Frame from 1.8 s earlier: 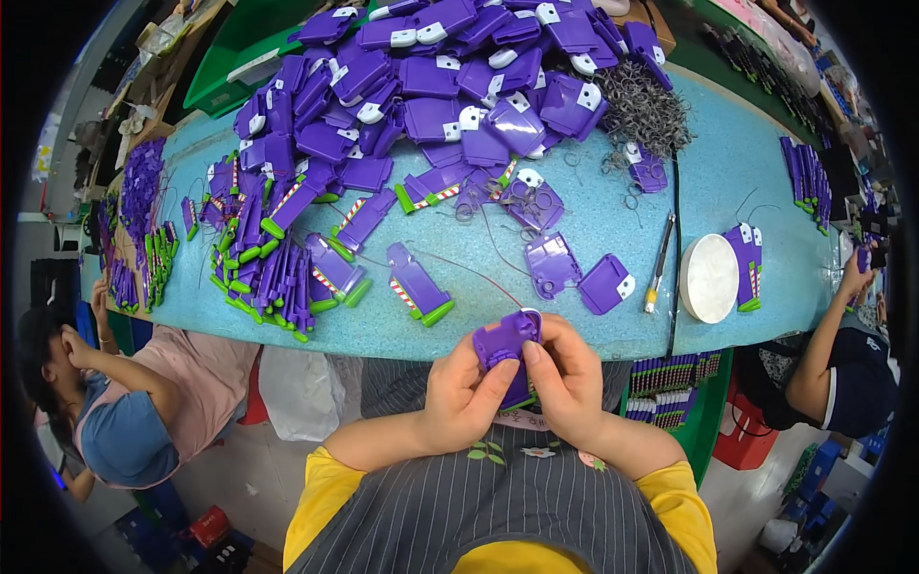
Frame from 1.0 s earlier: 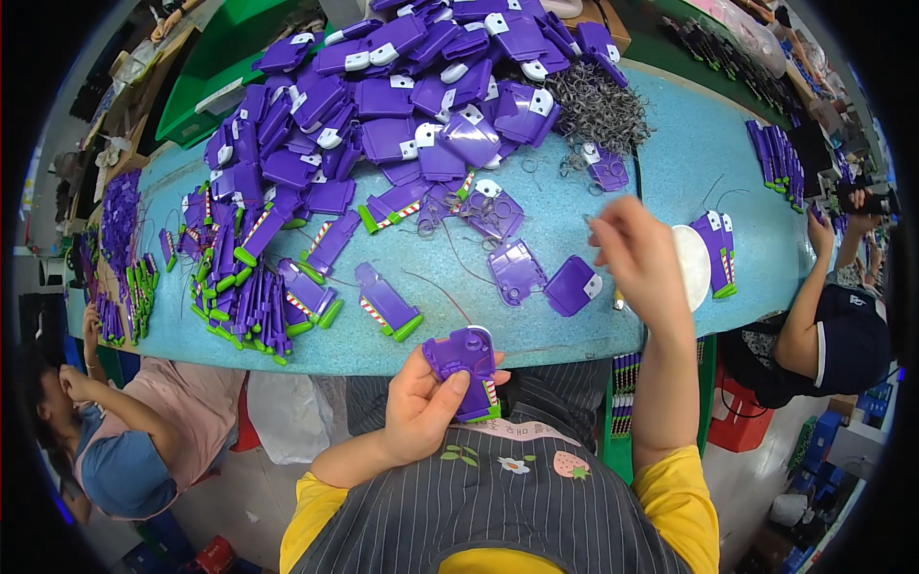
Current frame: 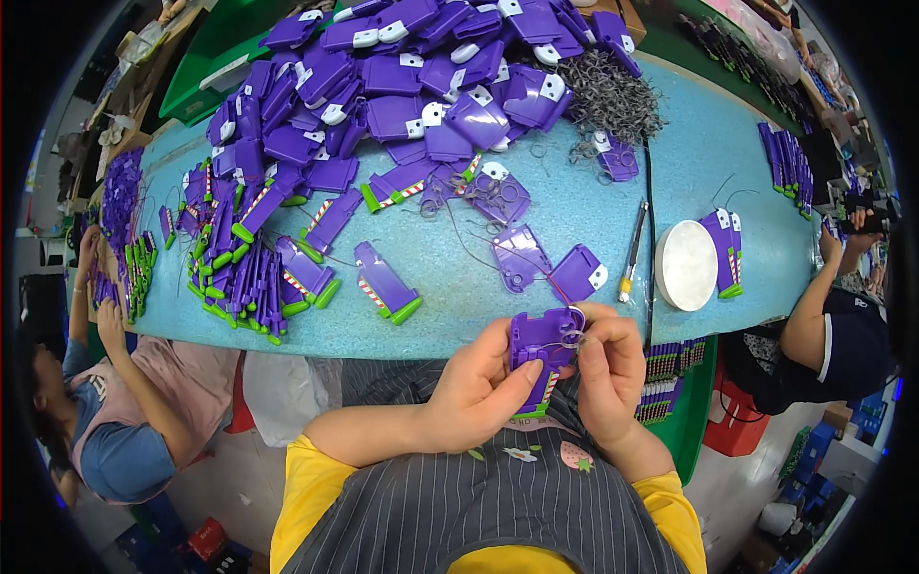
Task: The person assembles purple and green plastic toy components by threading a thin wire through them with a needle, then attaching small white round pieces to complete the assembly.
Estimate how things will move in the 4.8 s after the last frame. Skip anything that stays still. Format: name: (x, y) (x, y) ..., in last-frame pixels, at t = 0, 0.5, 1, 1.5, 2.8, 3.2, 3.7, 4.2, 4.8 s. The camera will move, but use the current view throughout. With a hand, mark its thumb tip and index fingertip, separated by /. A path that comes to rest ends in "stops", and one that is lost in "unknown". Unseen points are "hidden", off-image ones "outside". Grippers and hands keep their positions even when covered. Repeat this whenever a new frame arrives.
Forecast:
purple toy wing with green tip and hinge housing: (540, 359) (547, 397) (498, 396) (513, 416) (503, 370) (507, 364) (513, 369) (522, 350) (539, 370)
purple cover with white corner: (577, 274) (577, 274) (579, 317) (524, 386) (477, 345) (486, 333) (493, 344) (504, 327) (537, 365)
small metal torsion spring: (566, 340) (569, 393) (516, 358) hidden hidden hidden hidden hidden hidden
thin red wire: (538, 268) (558, 311) (474, 300) (479, 323) (449, 285) (446, 277) (455, 284) (469, 266) (483, 274)
left hand: (535, 370)/(552, 327) (531, 415)/(551, 390) (500, 408)/(515, 361) (519, 423)/(533, 378) (479, 361)/(483, 337) (480, 345)/(487, 331) (498, 358)/(498, 339) (506, 344)/(509, 323) (532, 378)/(531, 339)
right hand: (590, 344)/(589, 340) (588, 388)/(596, 372) (582, 345)/(594, 327) (538, 387)/(532, 356) (517, 400)/(522, 389) (520, 398)/(524, 390) (519, 381)/(522, 373) (522, 370)/(518, 358) (543, 384)/(545, 358)

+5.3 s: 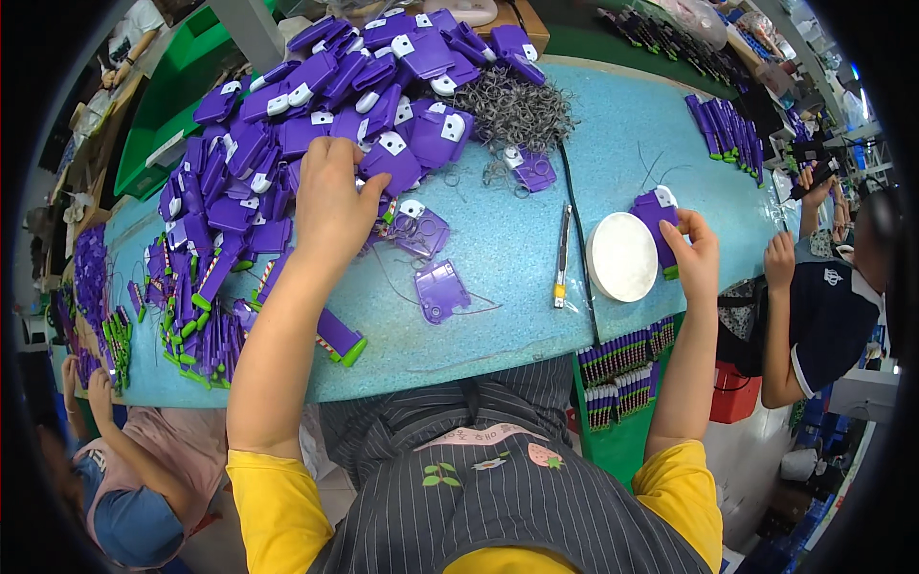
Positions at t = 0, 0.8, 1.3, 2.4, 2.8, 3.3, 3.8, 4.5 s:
purple cover with white corner: (655, 208) (673, 205) stops
purple hinge housing half: (349, 165) (449, 384) (364, 355) (384, 313) (427, 355) (418, 351) (445, 367) (461, 382)
purple cover with white corner: hidden (448, 384) (502, 301) (492, 275) stops
purple toy wing with green tip: (337, 337) (337, 337) (337, 337) (440, 348) (431, 400) (434, 391) (442, 394) (452, 425)
thin red wire: hidden hidden hidden hidden hidden (462, 348) (462, 345) (491, 296)
left hand: (378, 172)/(353, 159) (444, 383)/(415, 318) (335, 370)/(331, 354) (355, 322)/(380, 292) (416, 364)/(432, 345) (415, 369)/(422, 337) (443, 387)/(444, 353) (461, 412)/(472, 378)
right hand: (665, 224)/(671, 216) (466, 424)/(439, 350) (500, 331)/(524, 262) (485, 377)/(461, 355) (516, 290)/(493, 265) (460, 355)/(464, 341) (462, 351)/(472, 343) (497, 234)/(502, 235)

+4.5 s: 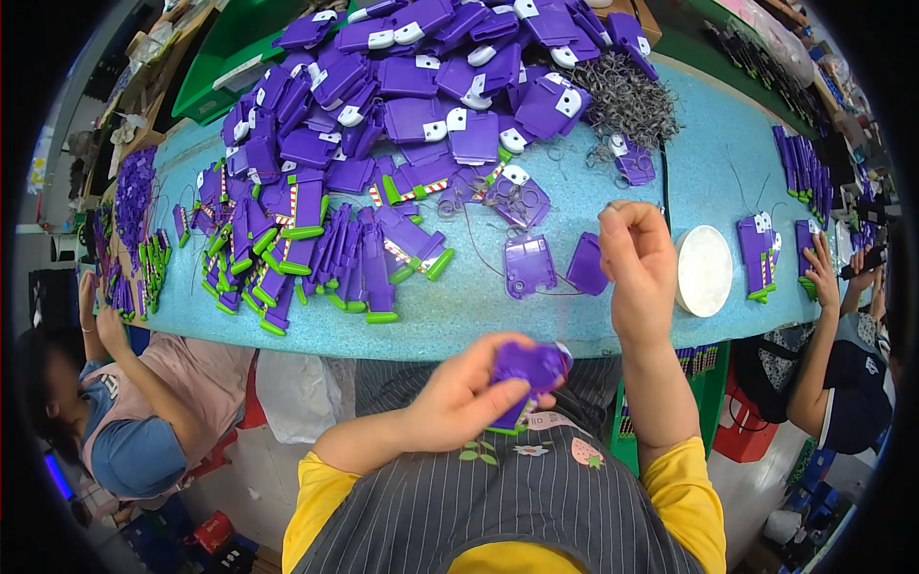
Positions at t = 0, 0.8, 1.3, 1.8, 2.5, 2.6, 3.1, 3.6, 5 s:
purple hinge housing half: (533, 366) (514, 331) (506, 343) (486, 324) (500, 359) (481, 371) (473, 305) (525, 207) (509, 224)
purple toy wing with green tip: (513, 408) (521, 384) (517, 392) (501, 375) (492, 383) (475, 407) (488, 356) (535, 278) (500, 313)
thin red wire: (586, 284) (511, 268) (511, 279) (451, 306) (484, 308) (471, 306) (467, 252) hidden hidden
small metal torsion spring: hidden hidden hidden hidden hidden hidden (611, 225) (620, 234) (550, 277)
left hand: (530, 397)/(547, 363) (515, 363)/(527, 324) (508, 371)/(519, 332) (495, 356)/(505, 317) (492, 380)/(503, 355) (480, 394)/(496, 373) (479, 324)/(490, 291) (532, 231)/(544, 202) (488, 249)/(525, 222)
right hand: (605, 223)/(610, 225) (527, 343)/(532, 336) (520, 357)/(514, 310) (514, 343)/(523, 307) (551, 331)/(545, 319) (556, 274)/(549, 264) (633, 230)/(622, 218) (629, 244)/(620, 234) (550, 301)/(552, 250)

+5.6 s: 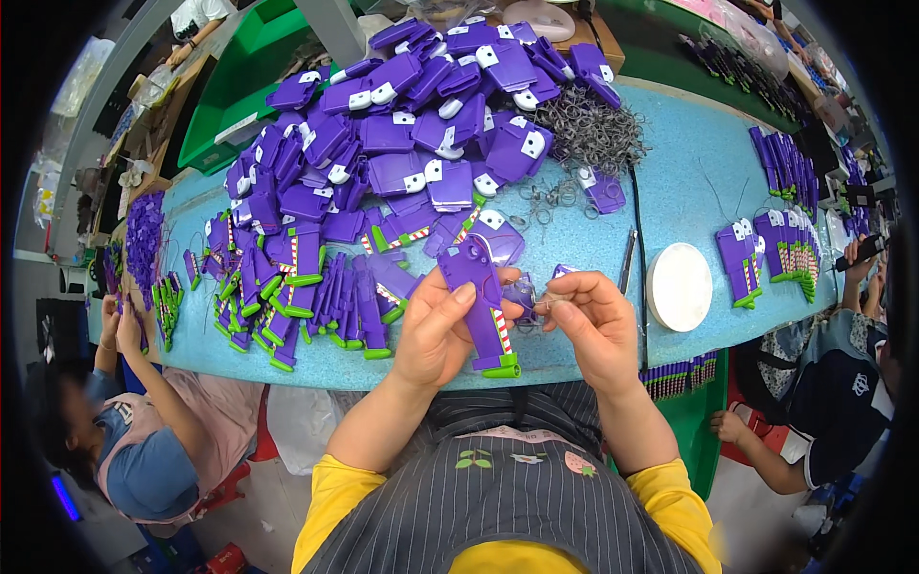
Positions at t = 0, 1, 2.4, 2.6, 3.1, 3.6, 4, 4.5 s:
purple hinge housing half: (467, 267) (483, 266) (500, 278) (496, 283) (499, 345) (508, 370) (541, 357) (557, 415)
purple toy wing with green tip: (490, 333) (494, 333) (518, 343) (513, 349) (515, 396) (511, 408) (534, 406) (547, 430)
thin red wire: hidden hidden hidden hidden hidden (531, 325) (550, 303) (578, 352)
small metal torsion spring: (531, 307) (550, 305) (573, 304) (579, 287) (627, 341) (708, 306) (572, 362) (573, 418)
left hand: (463, 285)/(486, 263) (471, 283)/(503, 263) (508, 298)/(522, 281) (497, 297)/(508, 277) (504, 371)/(517, 342) (502, 395)/(522, 360) (531, 392)/(551, 349) (541, 437)/(557, 415)
right hand: (553, 312)/(555, 283) (562, 314)/(554, 300) (573, 313)/(581, 304) (585, 289)/(597, 267) (628, 349)/(633, 344) (719, 323)/(722, 323) (593, 368)/(592, 360) (594, 406)/(604, 389)

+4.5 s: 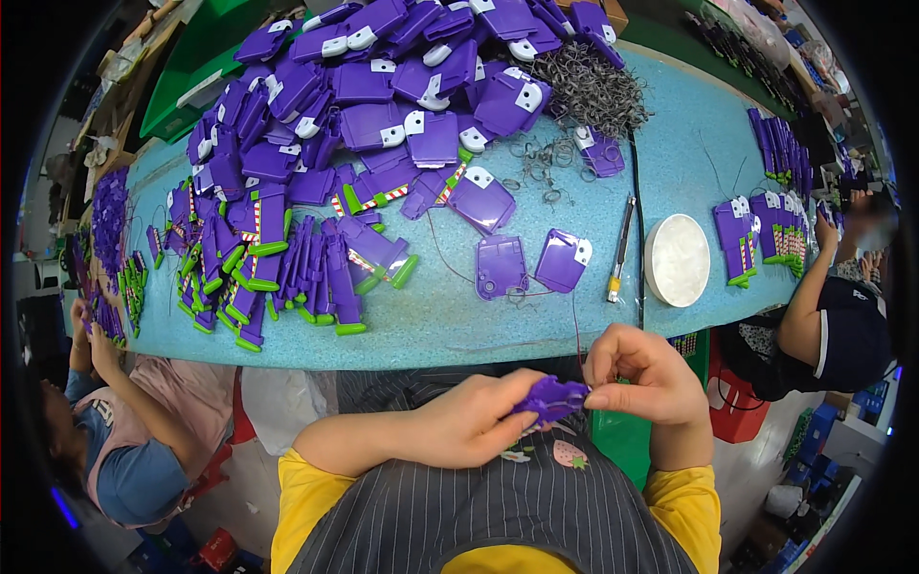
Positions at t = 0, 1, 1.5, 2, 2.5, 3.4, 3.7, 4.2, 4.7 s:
purple hinge housing half: (553, 396) hidden hidden (516, 390) (504, 395) hidden hidden hidden hidden
purple cover with white corner: (563, 261) (515, 389) (518, 381) (522, 398) (505, 402) (458, 324) (495, 364) (548, 383) (733, 221)
purple toy wing with green tip: (543, 413) (507, 439) (504, 431) (510, 424) (499, 426) (493, 355) (504, 374) (542, 395) (734, 256)
thin red wire: (576, 327) (512, 317) (522, 322) (531, 328) (524, 332) (445, 262) (478, 304) (543, 329) hidden
left hand: (536, 421)/(553, 397) (507, 429)/(522, 378) (509, 403)/(513, 381) (505, 415)/(512, 387) (497, 416)/(505, 392) (459, 343)/(460, 321) (498, 375)/(488, 349) (538, 419)/(535, 369) (488, 218)/(452, 187)
right hand: (594, 388)/(606, 369) (530, 387)/(517, 357) (534, 374)/(549, 331) (532, 410)/(550, 389) (517, 416)/(532, 397) (510, 379)/(514, 367) (509, 374)/(505, 354) (552, 391)/(555, 368) (743, 231)/(752, 225)

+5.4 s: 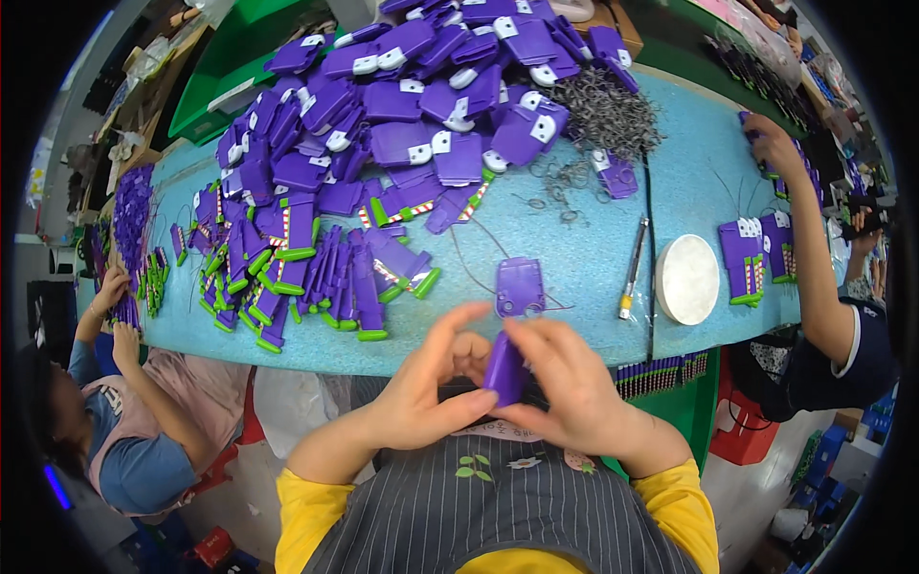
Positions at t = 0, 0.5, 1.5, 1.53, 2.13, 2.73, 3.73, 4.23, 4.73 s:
purple hinge housing half: (497, 370) (353, 330) (487, 386) (496, 389) (463, 351) (493, 373) (468, 351) (426, 315) (472, 296)
purple cover with white corner: (510, 370) (478, 312) (481, 305) stops
purple toy wing with green tip: hidden hidden (461, 440) (468, 440) (474, 398) (475, 397) (479, 398) (451, 368) (495, 351)
thin red wire: hidden hidden hidden hidden (495, 335) (506, 346) (460, 296) (415, 264) (458, 245)
small metal torsion spring: (530, 313) (530, 313) (530, 313) (530, 313) (530, 313) (530, 313) (530, 313) (530, 313) (703, 298)
left hand: (492, 388)/(491, 311) (354, 335)/(358, 305) (470, 385)/(486, 369) (486, 396)/(500, 381) (465, 379)/(476, 339) (484, 393)/(487, 358) (472, 379)/(471, 341) (433, 334)/(440, 304) (475, 315)/(483, 288)
right hand: (509, 410)/(512, 325) (474, 346)/(466, 270) (519, 314)/(501, 284) (516, 293)/(498, 268) (509, 345)/(507, 331) (506, 345)/(510, 332) (485, 365)/(478, 342) (541, 341)/(556, 344) (714, 313)/(713, 316)

